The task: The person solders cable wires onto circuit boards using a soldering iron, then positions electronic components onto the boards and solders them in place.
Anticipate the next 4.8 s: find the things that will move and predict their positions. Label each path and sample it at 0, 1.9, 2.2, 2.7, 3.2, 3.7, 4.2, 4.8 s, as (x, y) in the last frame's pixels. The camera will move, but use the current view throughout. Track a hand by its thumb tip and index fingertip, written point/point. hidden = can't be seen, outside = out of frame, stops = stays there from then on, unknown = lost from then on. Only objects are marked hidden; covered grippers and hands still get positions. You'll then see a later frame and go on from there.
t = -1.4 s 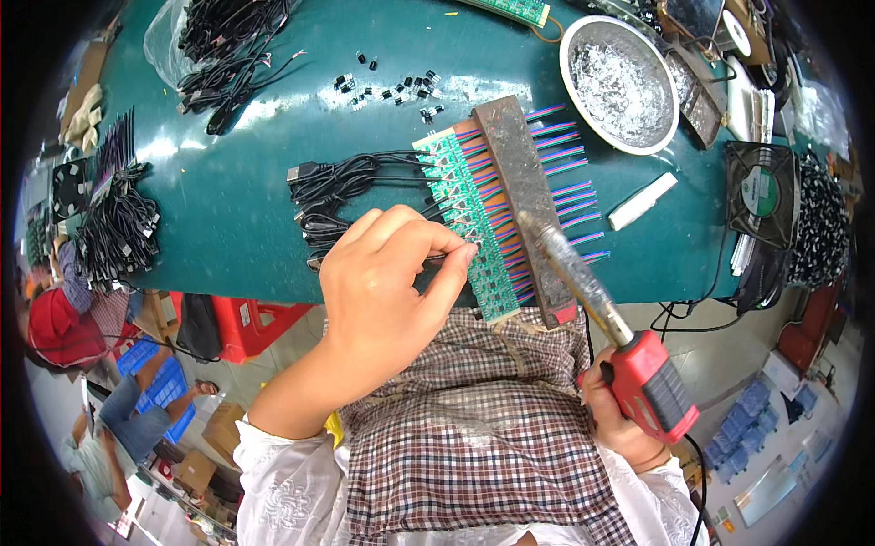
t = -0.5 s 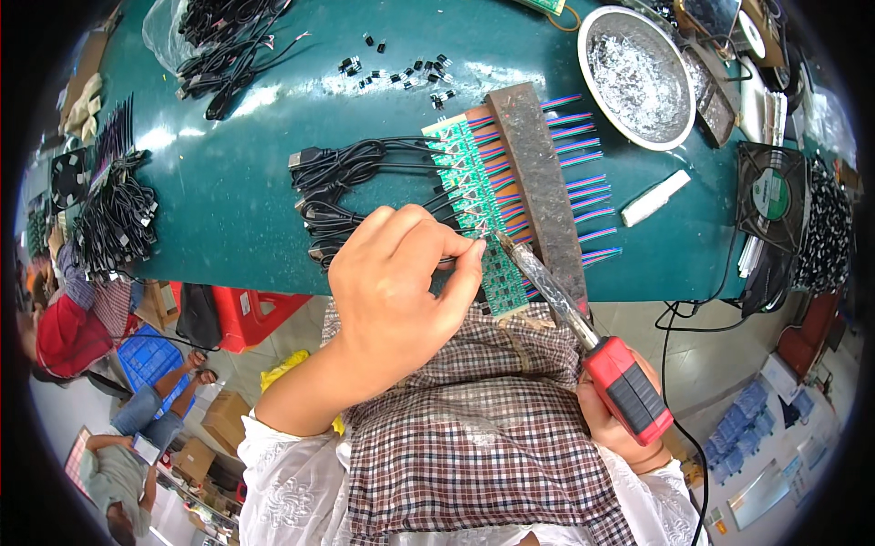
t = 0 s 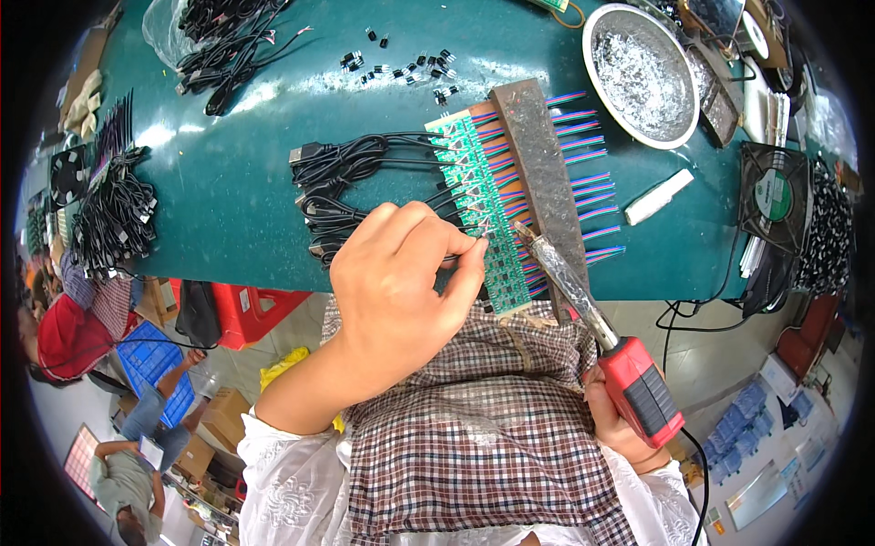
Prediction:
red soldering gun: (622, 359) (633, 368) (645, 357) (646, 349) (650, 348) (657, 274) (632, 272) (683, 254)
black coiled USB cable: (324, 248) hidden hidden (362, 250) stops
black coiled USB cable: (234, 78) (234, 78) (234, 78) (251, 62) (187, 75) (488, 314) (489, 328) (416, 315)
left hand: (464, 245)/(454, 253) (468, 236)/(469, 224) (471, 237)/(470, 221) (272, 61)/(265, 44) (112, 68)/(115, 53) (517, 317)/(509, 307) (513, 332)/(512, 321) (519, 378)/(547, 372)
right hand: (580, 383)/(589, 372) (579, 397)/(591, 384) (593, 390)/(597, 381) (597, 383)/(600, 378) (595, 382)/(601, 376) (552, 342)/(584, 309) (525, 343)/(586, 290) (573, 367)/(629, 293)

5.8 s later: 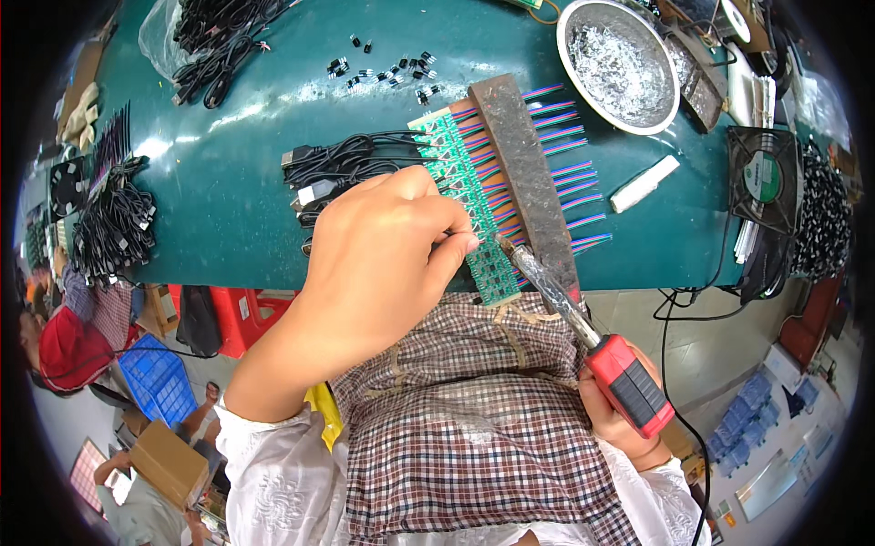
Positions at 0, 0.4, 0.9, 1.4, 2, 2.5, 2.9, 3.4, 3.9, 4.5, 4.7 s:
red soldering gun: (608, 355) (605, 355) (619, 358) (615, 365) (610, 363) (629, 364) (639, 353) (643, 348) (656, 333) (638, 228) (654, 238)
black coiled USB cable: (440, 242) hidden hidden hidden hidden hidden hidden (372, 229) stops
black coiled USB cable: hidden hidden hidden hidden hidden hidden (217, 81) (233, 82) (315, 158) (506, 330) (499, 328)
left hand: (458, 238)/(452, 228) (463, 233)/(454, 221) (462, 235)/(453, 223) (462, 242)/(456, 231) (463, 246)/(458, 235) (462, 246)/(459, 238) (477, 256)/(461, 247) (248, 71)/(229, 74) (340, 185)/(369, 197) (505, 345)/(486, 342) (521, 347)/(508, 332)
right hand: (579, 375)/(585, 367) (576, 378)/(585, 366) (584, 376)/(592, 367) (586, 381)/(592, 376) (581, 382)/(589, 375) (576, 390)/(591, 377) (591, 387)/(597, 378) (598, 380)/(601, 373) (596, 364)/(600, 359) (535, 339)/(570, 273) (537, 331)/(581, 277)

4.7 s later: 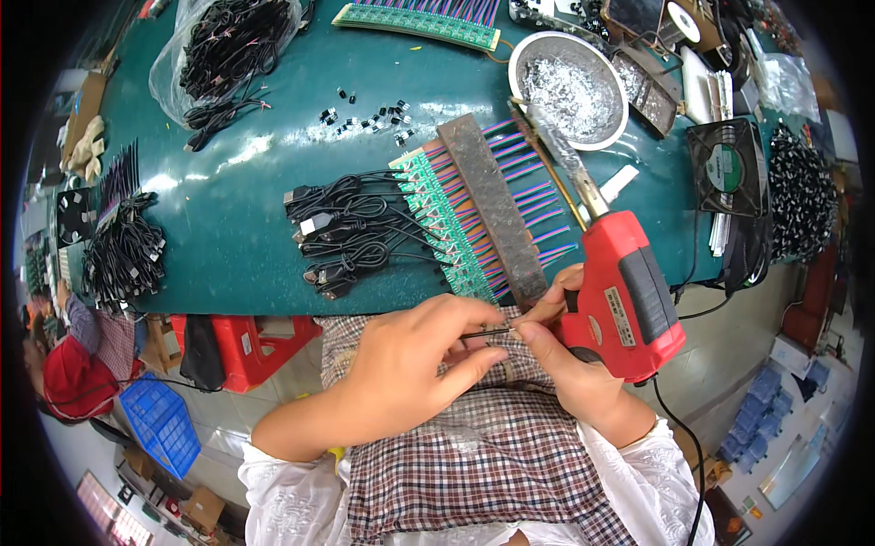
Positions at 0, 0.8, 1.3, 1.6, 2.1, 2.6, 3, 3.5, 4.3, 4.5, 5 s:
red soldering gun: (612, 239) (603, 366) (588, 360) (604, 364) (598, 369) (604, 372) (622, 361) (625, 346) (601, 267) (581, 263) (661, 228)
black coiled USB cable: (479, 333) (428, 286) (431, 282) (432, 282) (428, 286) (433, 288) (406, 292) (368, 297) stops
black coiled USB cable: (219, 124) (219, 124) (219, 124) (219, 124) (219, 124) (219, 124) (219, 124) (230, 118) (442, 327) (457, 338) (438, 342)
left hand: (500, 349)/(488, 337) (447, 277)/(439, 273) (443, 274)/(436, 271) (443, 274)/(436, 272) (447, 278)/(442, 275) (445, 281)/(444, 276) (452, 277)/(449, 273) (237, 117)/(230, 109) (476, 324)/(467, 319) (483, 339)/(477, 330) (473, 353)/(469, 342)
right hand: (516, 337)/(549, 283) (566, 396)/(579, 371) (561, 385)/(572, 369) (569, 391)/(574, 380) (567, 393)/(577, 376) (570, 396)/(580, 385) (582, 398)/(587, 387) (586, 384)/(591, 378) (503, 345)/(543, 303) (493, 338)/(534, 294) (561, 335)/(607, 277)

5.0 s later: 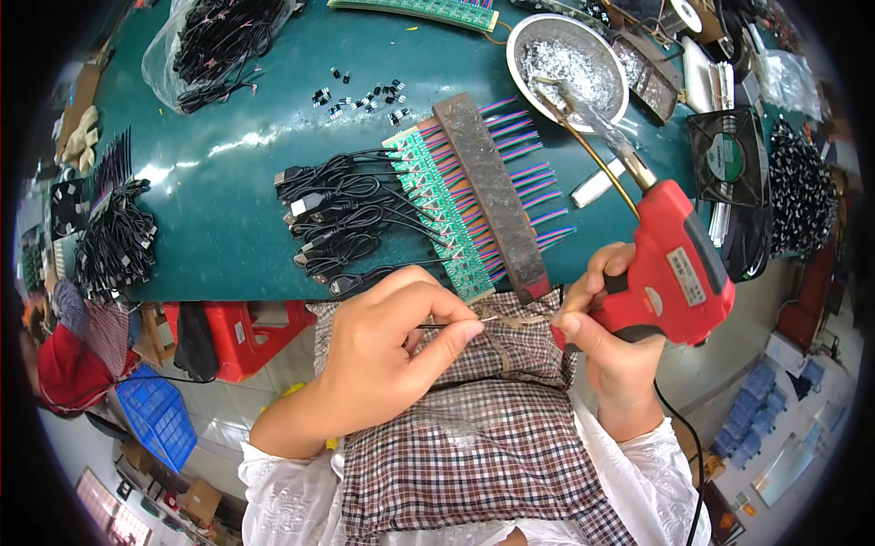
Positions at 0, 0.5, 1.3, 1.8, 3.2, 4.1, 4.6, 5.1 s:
red soldering gun: (663, 212) (611, 227) (635, 242) (623, 334) (602, 365) (609, 368) (615, 362) (620, 353)
black coiled USB cable: (432, 326) (456, 329) (454, 328) (432, 286) (441, 288) hidden hidden (413, 303)
black coiled USB cable: (211, 94) (211, 94) (211, 94) (211, 94) (211, 94) (211, 94) (211, 94) (238, 88)
left hand: (468, 338)/(464, 327) (483, 330)/(478, 324) (497, 315)/(489, 316) (448, 271)/(437, 275) (446, 270)/(437, 273) (447, 272)/(439, 277) (454, 273)/(445, 276) (244, 86)/(240, 76)
right hand: (560, 320)/(607, 261) (507, 324)/(530, 282) (512, 333)/(563, 272) (563, 387)/(573, 368) (568, 387)/(581, 370) (570, 393)/(583, 378) (574, 396)/(579, 383) (581, 391)/(584, 381)

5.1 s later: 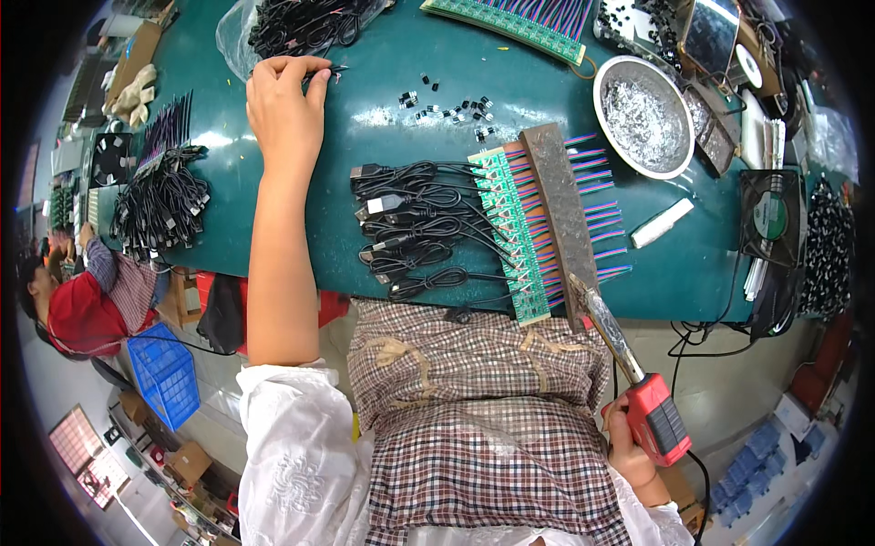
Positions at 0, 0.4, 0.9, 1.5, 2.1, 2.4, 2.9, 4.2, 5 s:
red soldering gun: (645, 390) (656, 385) (661, 289) (723, 312) (637, 404) (616, 407) (618, 408) (623, 412) (626, 415)
black coiled USB cable: (317, 74) (259, 107) (512, 358) (495, 369) (500, 315) (503, 314) (505, 310) hidden hidden
left hand: (322, 72)/(320, 62) (221, 64)/(214, 56) (534, 354)/(531, 342) (542, 359)/(537, 354) (513, 305)/(502, 308) (514, 302)/(504, 304) (514, 302)/(504, 305) (510, 285)/(504, 280) (527, 281)/(511, 275)
right hand: (603, 422)/(608, 413) (602, 412)/(609, 405) (554, 362)/(591, 330) (579, 362)/(648, 314) (591, 427)/(610, 409) (594, 424)/(605, 414) (596, 420)/(606, 414) (593, 427)/(609, 411) (595, 427)/(609, 415)

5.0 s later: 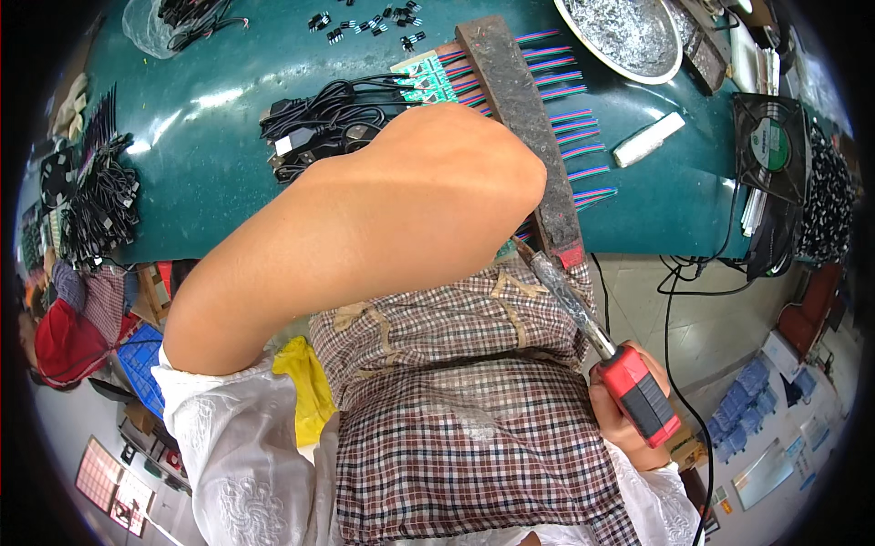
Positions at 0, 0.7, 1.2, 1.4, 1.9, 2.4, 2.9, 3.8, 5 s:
red soldering gun: (621, 366) (619, 366) (638, 366) (669, 358) (696, 331) (684, 318) (692, 310) (689, 218) (625, 356)
black coiled USB cable: (197, 31) (197, 31) (197, 31) (197, 31) (197, 31) (215, 32) (124, 62) (486, 319) (452, 266)
left hand: (485, 213)/(463, 207) (484, 210)/(467, 203) (482, 210)/(466, 203) (482, 211)/(466, 205) (476, 238)/(471, 226) (222, 32)/(226, 13) (142, 61)/(149, 57) (524, 311)/(518, 306) (470, 251)/(471, 246)
right hand: (586, 381)/(601, 367) (588, 381)/(602, 372) (594, 384)/(610, 375) (611, 376)/(619, 371) (647, 350)/(648, 345) (638, 340)/(636, 340) (632, 335)/(632, 325) (558, 292)/(610, 261) (578, 385)/(604, 362)

